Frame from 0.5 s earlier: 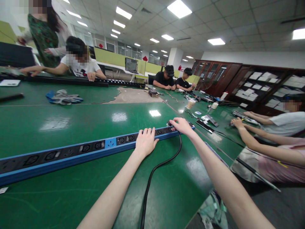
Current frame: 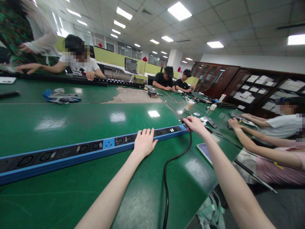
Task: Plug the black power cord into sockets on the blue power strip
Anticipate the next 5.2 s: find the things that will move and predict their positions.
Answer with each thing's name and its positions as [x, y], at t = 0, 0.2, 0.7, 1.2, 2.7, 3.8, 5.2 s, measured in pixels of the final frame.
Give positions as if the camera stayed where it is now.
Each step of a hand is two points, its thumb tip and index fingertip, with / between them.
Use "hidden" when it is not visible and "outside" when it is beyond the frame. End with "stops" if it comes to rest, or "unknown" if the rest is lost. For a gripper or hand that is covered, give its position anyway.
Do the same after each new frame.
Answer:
black power cord: [166, 163] [170, 162] [171, 162] [170, 163] [170, 162] [174, 159] [176, 162]
right hand: [183, 119]/[185, 124] [183, 124]/[185, 126] [180, 126]/[183, 126] [180, 126]/[182, 126] [179, 126]/[183, 127] [186, 126]/[188, 125] [185, 128]/[186, 126]

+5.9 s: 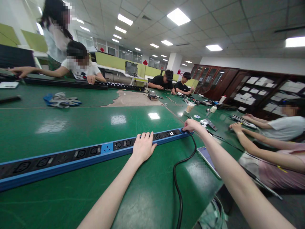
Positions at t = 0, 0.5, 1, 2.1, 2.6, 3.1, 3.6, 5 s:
right hand: [184, 130]/[186, 129] [184, 131]/[186, 130] [183, 130]/[186, 129] [183, 129]/[186, 129] [183, 129]/[187, 129] [183, 130]/[186, 129] [183, 129]/[186, 128] [194, 122]/[195, 121]

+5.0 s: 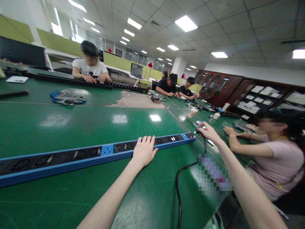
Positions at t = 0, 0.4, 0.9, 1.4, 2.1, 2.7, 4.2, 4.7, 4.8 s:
black power cord: [179, 171] [173, 174] [172, 165] [180, 167] stops
right hand: [197, 129]/[199, 128] [191, 133]/[189, 131] [193, 128]/[195, 128] [192, 130]/[195, 133] [189, 133]/[192, 134] stops

